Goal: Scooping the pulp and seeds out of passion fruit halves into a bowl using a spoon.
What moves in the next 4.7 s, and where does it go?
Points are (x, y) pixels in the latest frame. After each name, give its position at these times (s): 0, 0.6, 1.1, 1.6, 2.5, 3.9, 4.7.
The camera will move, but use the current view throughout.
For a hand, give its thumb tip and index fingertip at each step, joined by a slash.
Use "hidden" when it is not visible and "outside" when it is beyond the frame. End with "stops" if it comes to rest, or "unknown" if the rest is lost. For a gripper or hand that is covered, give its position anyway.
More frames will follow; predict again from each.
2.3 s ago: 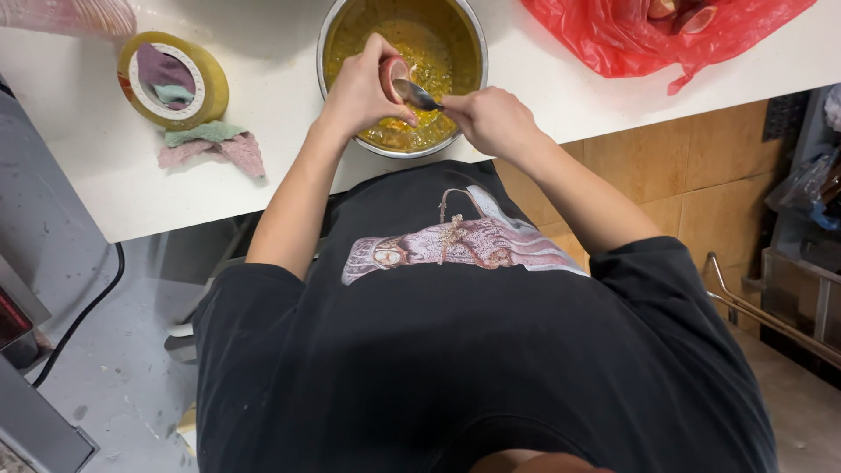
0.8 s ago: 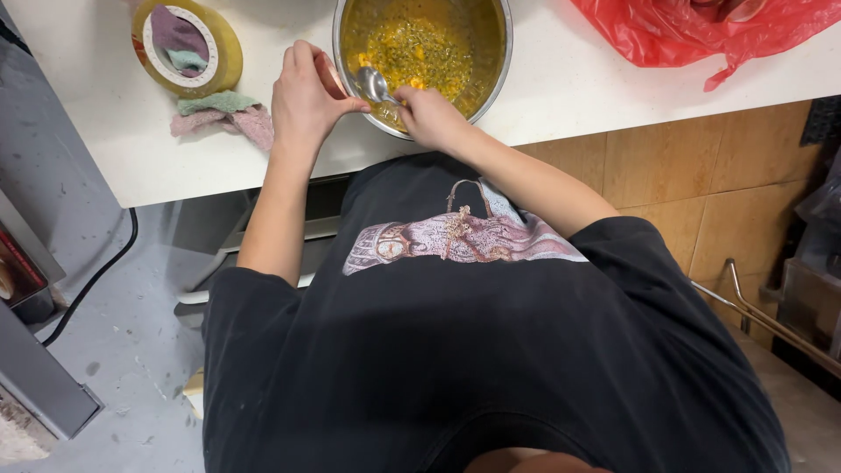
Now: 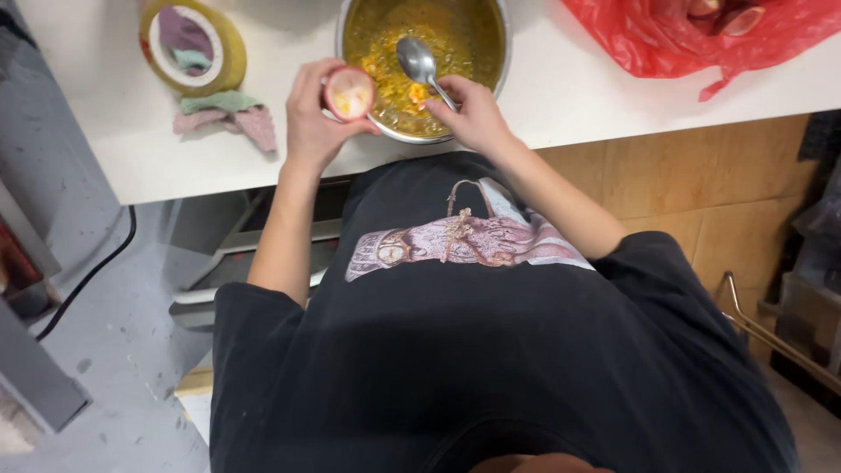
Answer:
metal spoon: (418, 60) (545, 23) outside outside (378, 78) (384, 109) (378, 107)
passion fruit half: (348, 93) (544, 77) outside outside stops
passion fruit half: hidden hidden hidden hidden (359, 91) (361, 105) (365, 107)
left hand: (385, 128)/(339, 65) (528, 129)/(520, 44) outside outside (384, 104)/(351, 65) (376, 131)/(364, 89) (386, 125)/(371, 85)
right hand: (427, 107)/(432, 92) (522, 101)/(551, 48) outside (625, 26)/(632, 9) (423, 110)/(425, 102) (430, 106)/(416, 95) (413, 119)/(420, 117)

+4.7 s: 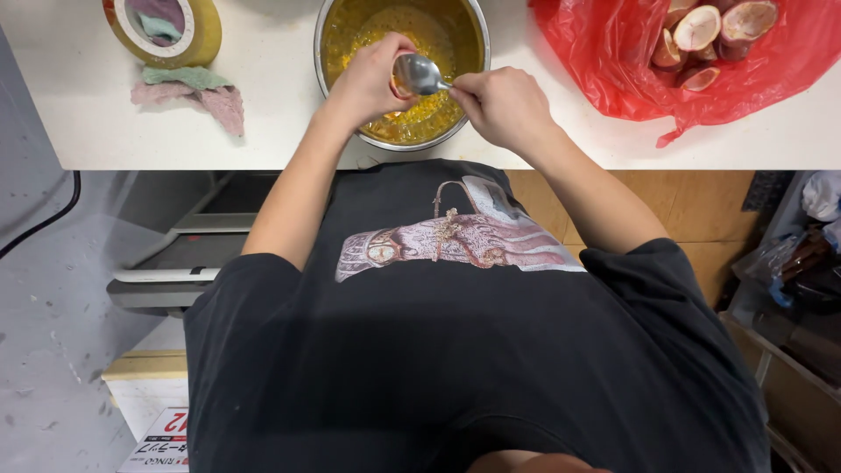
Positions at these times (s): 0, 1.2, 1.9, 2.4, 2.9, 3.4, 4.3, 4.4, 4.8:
metal spoon: (419, 75) (421, 61) (418, 67) (417, 77) (411, 83) (382, 101) (376, 93) (372, 87) (363, 92)
passion fruit half: (399, 76) (399, 66) (404, 74) (397, 69) (380, 74) (342, 94) (333, 87) stops
left hand: (416, 99)/(411, 53) (409, 90)/(400, 44) (409, 96)/(402, 56) (413, 108)/(396, 48) (403, 113)/(374, 54) (358, 118)/(325, 58) (347, 122)/(319, 59) stops
right hand: (454, 92)/(458, 93) (456, 84)/(457, 82) (451, 88)/(449, 82) (443, 93)/(445, 94) (439, 103)/(440, 103) (414, 111)/(416, 106) (403, 107)/(407, 104) (400, 105)/(404, 102) (392, 109)/(396, 106)

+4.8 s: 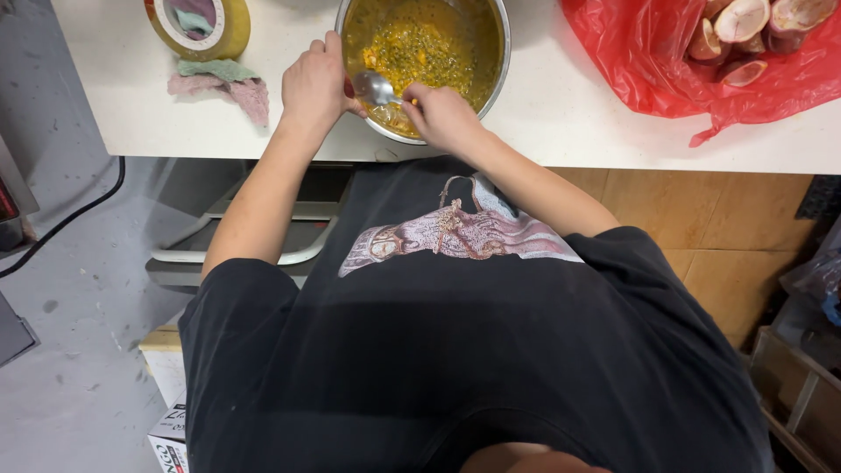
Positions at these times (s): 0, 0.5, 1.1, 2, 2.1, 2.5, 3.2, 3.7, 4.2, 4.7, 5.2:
metal spoon: (374, 88) (371, 89) (377, 89) (367, 88) (367, 91) (385, 85) (402, 74) (370, 89) stops
passion fruit half: (348, 87) (349, 87) (347, 87) (348, 86) (347, 86) (344, 83) (347, 70) (338, 74) stops
left hand: (363, 116)/(332, 55) (361, 117)/(331, 51) (359, 116)/(331, 55) (361, 113)/(331, 56) (358, 116)/(331, 55) (365, 119)/(338, 59) (356, 94)/(343, 44) stops
right hand: (403, 105)/(408, 102) (398, 107)/(401, 104) (401, 104)/(403, 101) (395, 107)/(397, 104) (393, 112)/(395, 106) (411, 104)/(414, 103) (431, 97)/(433, 97) (398, 108)/(400, 105) stops

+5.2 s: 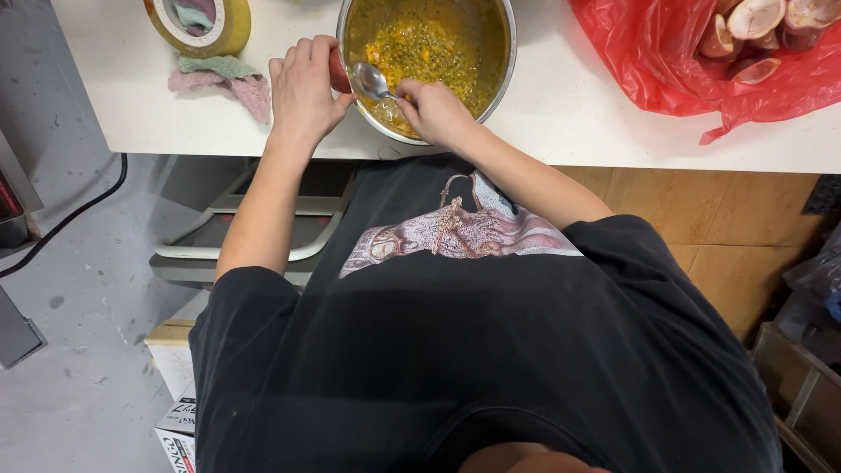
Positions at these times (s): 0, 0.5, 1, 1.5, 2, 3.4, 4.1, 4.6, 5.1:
metal spoon: (371, 81) (409, 67) (485, 29) (564, 22) (647, 13) (453, 64) (449, 52) (442, 65) (444, 75)
passion fruit half: (339, 68) (361, 66) (490, 82) (764, 16) stops
left hand: (355, 98)/(336, 46) (372, 91)/(353, 39) (472, 124)/(479, 56) unknown
right hand: (399, 102)/(400, 98) (435, 91)/(437, 90) (482, 103)/(506, 64) (695, 48)/(748, 34) (629, 58)/(638, 48) (501, 78)/(490, 65) (498, 71)/(487, 56) (482, 83)/(477, 74) (474, 91)/(476, 88)

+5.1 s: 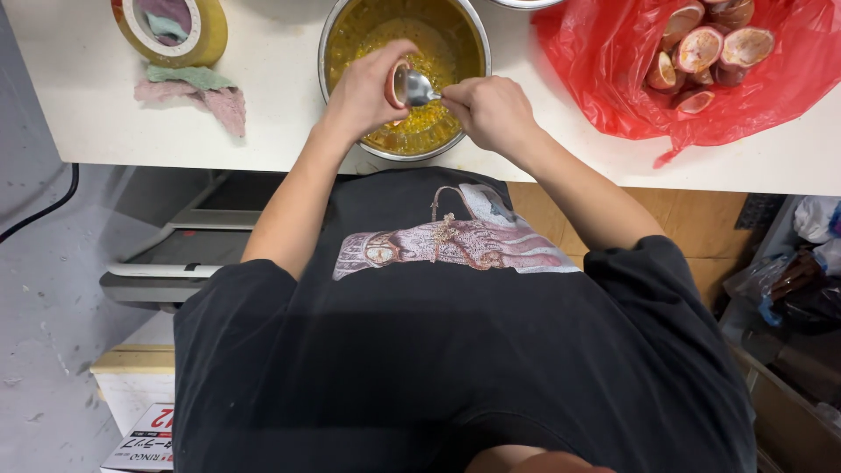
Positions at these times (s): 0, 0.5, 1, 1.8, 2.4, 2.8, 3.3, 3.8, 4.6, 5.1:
metal spoon: (417, 88) (412, 101) (416, 80) (418, 85) (416, 91) (414, 87) (425, 74) (410, 71) (413, 91) (420, 94)
passion fruit half: (398, 83) (395, 96) (388, 83) (390, 77) (400, 87) (400, 80) (382, 87) (398, 82) (393, 82) (400, 85)
left hand: (408, 105)/(410, 57) (403, 116)/(411, 67) (405, 110)/(405, 56) (405, 110)/(396, 51) (413, 110)/(405, 62) (411, 106)/(399, 51) (402, 111)/(383, 66) (415, 104)/(401, 53) (408, 112)/(399, 57) (415, 123)/(403, 60)
right hand: (445, 105)/(447, 102) (444, 112)/(442, 108) (455, 95)/(456, 88) (448, 105)/(451, 101) (458, 106)/(452, 103) (444, 102)/(446, 99) (457, 93)/(457, 90) (457, 94)/(455, 83) (466, 105)/(462, 100) (445, 107)/(446, 104)

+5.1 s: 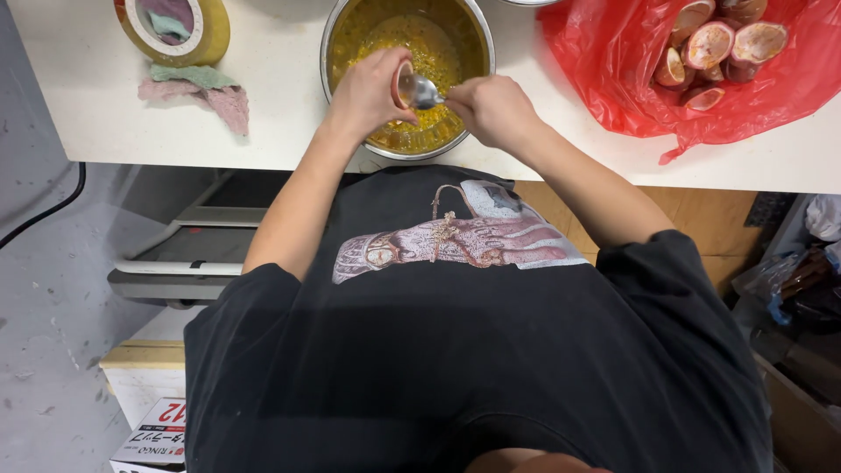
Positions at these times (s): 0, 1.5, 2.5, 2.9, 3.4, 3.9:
metal spoon: (424, 93) (411, 92) (376, 103) (393, 69) (409, 67) (407, 47)
passion fruit half: (403, 84) (364, 80) (335, 77) (333, 74) (377, 64) (391, 66)
left hand: (419, 122)/(407, 59) (381, 120)/(360, 51) (362, 123)/(336, 42) (369, 109)/(330, 43) (408, 88)/(364, 33) (422, 90)/(391, 36)
right hand: (449, 106)/(451, 102) (442, 112)/(441, 107) (401, 119)/(397, 113) (424, 102)/(423, 90) (448, 86)/(443, 71) (459, 71)/(467, 70)

